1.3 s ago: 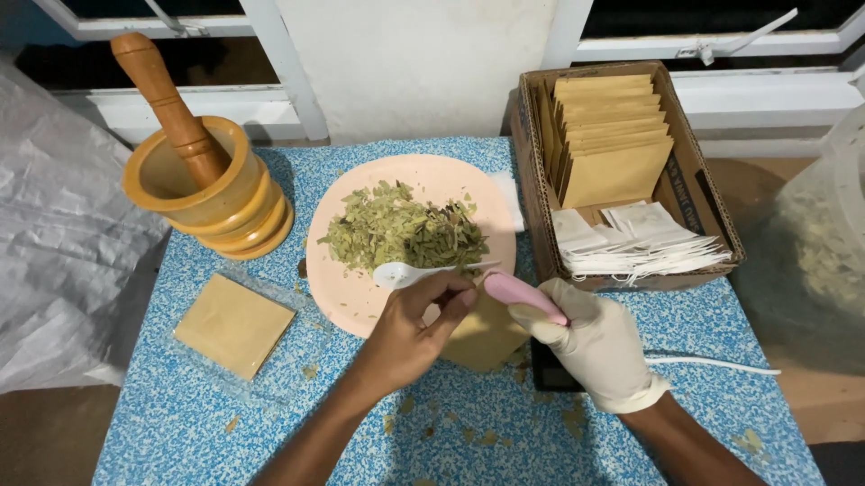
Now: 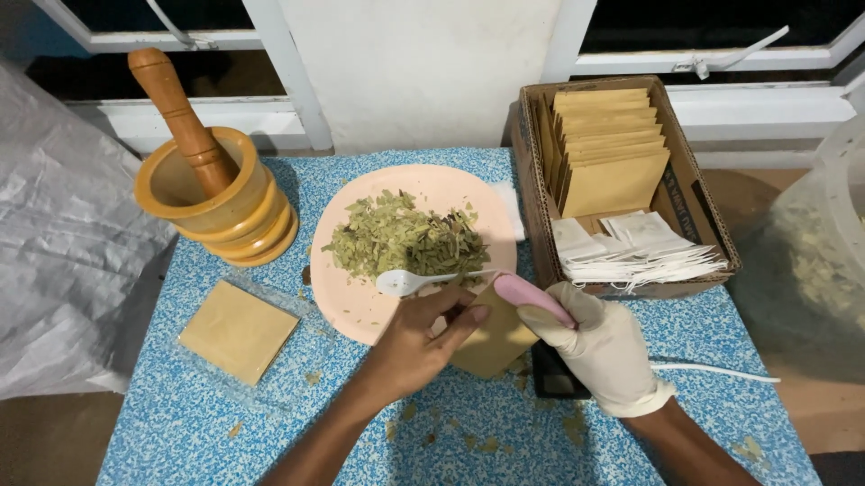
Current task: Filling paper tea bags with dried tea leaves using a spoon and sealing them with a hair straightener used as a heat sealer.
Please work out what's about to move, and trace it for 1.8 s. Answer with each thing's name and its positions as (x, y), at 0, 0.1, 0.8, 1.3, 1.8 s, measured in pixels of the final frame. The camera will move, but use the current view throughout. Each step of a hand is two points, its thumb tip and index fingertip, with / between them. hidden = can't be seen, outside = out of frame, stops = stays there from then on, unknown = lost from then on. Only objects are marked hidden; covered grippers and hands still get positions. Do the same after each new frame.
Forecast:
left hand: (480, 319)/(485, 313) (480, 317)/(485, 313) (469, 309)/(476, 307) (469, 305)/(471, 298) (477, 304)/(474, 307)

